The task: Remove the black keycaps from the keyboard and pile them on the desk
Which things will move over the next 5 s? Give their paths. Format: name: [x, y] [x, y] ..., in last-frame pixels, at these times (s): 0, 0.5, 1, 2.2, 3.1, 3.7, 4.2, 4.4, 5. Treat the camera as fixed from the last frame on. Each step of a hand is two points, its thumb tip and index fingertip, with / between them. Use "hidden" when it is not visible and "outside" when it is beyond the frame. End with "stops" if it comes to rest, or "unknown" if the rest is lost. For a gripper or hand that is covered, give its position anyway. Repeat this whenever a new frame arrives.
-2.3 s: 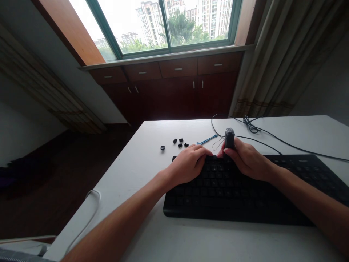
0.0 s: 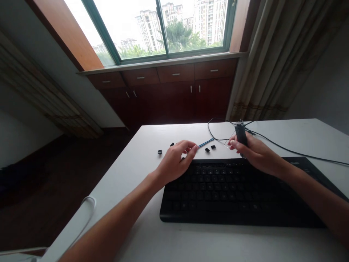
dark keycap puller tool: [241, 137] [245, 144] [242, 146] [245, 131] [262, 132] [253, 137] [223, 142] [218, 144] [218, 145]
black keyboard: [248, 191] [248, 191] [245, 191] [237, 191] stops
left hand: [197, 149]/[199, 150] [245, 246]/[243, 210] [211, 233]/[220, 167] [216, 181]/[215, 166] [214, 178]/[215, 167] stops
right hand: [232, 143]/[231, 145] [239, 156]/[242, 155] [235, 156]/[235, 155] [242, 133]/[235, 133] [259, 131]/[250, 133] [249, 139]/[243, 138] [220, 151]/[219, 146] [218, 157]/[218, 153] [218, 158]/[218, 154]

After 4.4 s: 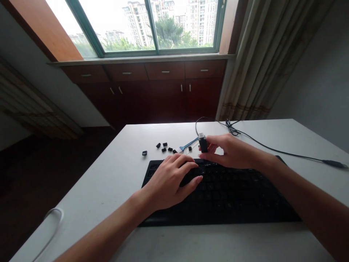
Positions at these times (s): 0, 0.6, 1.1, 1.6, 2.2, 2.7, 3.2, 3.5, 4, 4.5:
dark keycap puller tool: [203, 144] [204, 146] [208, 151] [215, 143] [214, 148] [209, 151] [212, 150] [215, 148] [219, 142] [210, 152]
left hand: [200, 179]/[201, 168] [199, 179]/[200, 169] [199, 179]/[201, 168] [200, 179]/[201, 169] [200, 180]/[201, 170] [193, 173]/[199, 167] [186, 165]/[194, 161] [181, 154]/[190, 153] stops
right hand: [203, 158]/[203, 154] [203, 158]/[204, 155] [205, 163]/[205, 160] [210, 154]/[209, 151] [209, 162]/[205, 156] [207, 165]/[204, 160] [209, 163]/[206, 158] [210, 160]/[208, 155] [212, 152]/[213, 147] [207, 164]/[209, 161]

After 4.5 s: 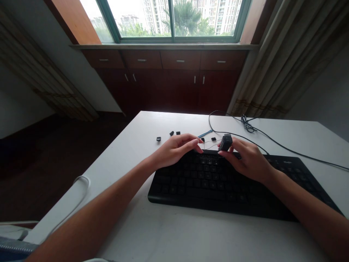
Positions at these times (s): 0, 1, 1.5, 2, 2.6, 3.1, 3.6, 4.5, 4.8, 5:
dark keycap puller tool: [226, 143] [229, 141] [236, 137] [250, 130] [246, 122] [239, 123] [235, 132] [244, 143] [242, 144] [241, 144]
right hand: [222, 155]/[224, 152] [223, 154]/[222, 148] [230, 146]/[230, 143] [241, 134]/[242, 128] [235, 131]/[235, 131] [232, 124]/[232, 132] [231, 135]/[229, 139] [237, 151]/[238, 155] unknown

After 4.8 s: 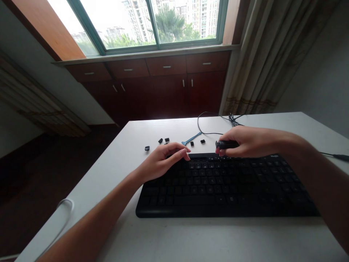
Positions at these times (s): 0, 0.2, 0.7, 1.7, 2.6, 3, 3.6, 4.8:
dark keycap puller tool: [227, 145] [225, 145] [219, 147] [221, 143] [224, 130] [222, 143] [218, 149] [226, 142]

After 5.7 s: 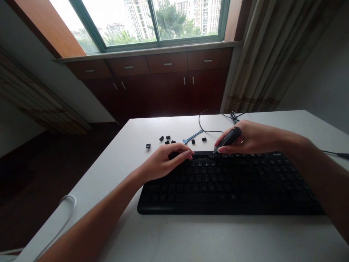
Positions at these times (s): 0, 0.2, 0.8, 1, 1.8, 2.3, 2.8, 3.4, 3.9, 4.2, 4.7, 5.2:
dark keycap puller tool: [229, 139] [229, 140] [226, 141] [223, 138] [220, 142] [220, 143] [225, 140] [232, 129] [232, 130] [232, 130] [234, 127] [229, 136]
left hand: [190, 155]/[194, 155] [190, 155]/[194, 156] [190, 155]/[194, 156] [190, 155]/[194, 156] [190, 155]/[194, 156] [217, 163]/[216, 149] [220, 156]/[216, 153] [203, 159]/[206, 156] [198, 146]/[196, 146] [189, 140]/[187, 141] [217, 162]/[219, 152] [215, 159]/[217, 153]
right hand: [222, 153]/[217, 149] [222, 155]/[216, 150] [220, 154]/[213, 149] [218, 152]/[212, 149] [210, 155]/[212, 155] [210, 155]/[210, 153] [213, 149]/[211, 148] [217, 138]/[218, 143] [217, 138]/[216, 141] [218, 136]/[217, 141] [226, 134]/[224, 135] [224, 150]/[220, 146]

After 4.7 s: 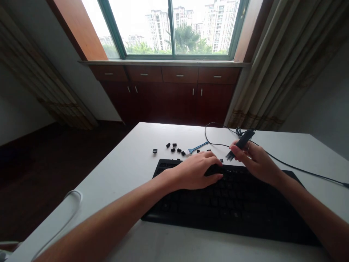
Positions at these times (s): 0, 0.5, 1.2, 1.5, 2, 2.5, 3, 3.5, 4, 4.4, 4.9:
dark keycap puller tool: [240, 144] [235, 152] [233, 156] [235, 155] [238, 151] [223, 162] [225, 161] [227, 157] [232, 155] stops
left hand: [223, 176]/[224, 166] [220, 173]/[222, 166] [221, 174]/[223, 168] [223, 175]/[223, 166] [226, 178]/[227, 166] [224, 179]/[226, 168] [225, 179]/[226, 166] [226, 179]/[225, 167] [226, 178]/[226, 166] [230, 178]/[230, 169] [229, 178]/[228, 166]
right hand: [233, 150]/[230, 150] [230, 165]/[226, 161] [229, 170]/[229, 167] [229, 168]/[226, 164] [231, 164]/[229, 157] [226, 173]/[222, 165] [226, 172]/[223, 165] [228, 171]/[227, 166] [229, 169]/[228, 163] [230, 167]/[228, 162] [229, 167]/[226, 160]

